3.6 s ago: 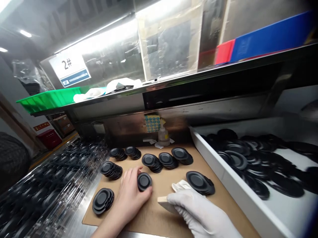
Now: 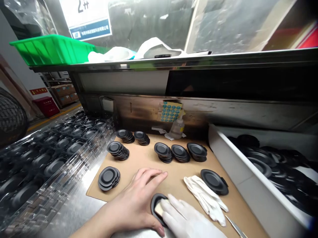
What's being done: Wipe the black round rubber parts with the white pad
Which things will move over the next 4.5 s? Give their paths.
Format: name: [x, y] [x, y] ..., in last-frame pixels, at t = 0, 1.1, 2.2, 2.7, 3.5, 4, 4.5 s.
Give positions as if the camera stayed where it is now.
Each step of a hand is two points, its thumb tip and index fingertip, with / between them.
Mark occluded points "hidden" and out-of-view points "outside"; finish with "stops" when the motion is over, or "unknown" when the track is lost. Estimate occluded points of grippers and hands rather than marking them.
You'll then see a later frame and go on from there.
black round rubber part: [158, 208] [151, 212] [164, 213] [161, 211] [158, 205] [156, 201] [162, 211]
off-white wiping pad: [160, 208] hidden hidden hidden hidden [154, 211] [163, 191]
left hand: [158, 228]/[166, 176] [163, 234]/[166, 175] [163, 237]/[165, 176] [161, 232]/[162, 176] [150, 218]/[161, 175] [159, 227]/[167, 176] outside/[162, 174]
right hand: outside/[151, 210] [154, 230]/[149, 199] unknown

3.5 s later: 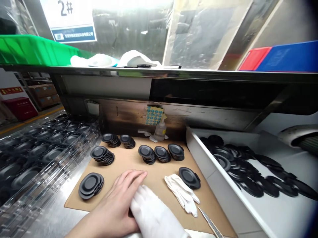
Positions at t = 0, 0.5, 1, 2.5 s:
black round rubber part: [143, 204] [141, 200] [147, 209] [148, 209]
off-white wiping pad: hidden [139, 210] [149, 190] [180, 211]
left hand: [135, 218]/[147, 175] [143, 225]/[151, 175] [148, 236]/[148, 174] [148, 221]/[144, 172]
right hand: [137, 214]/[128, 191] [150, 229]/[137, 215] [139, 223]/[136, 200] [185, 203]/[176, 201]

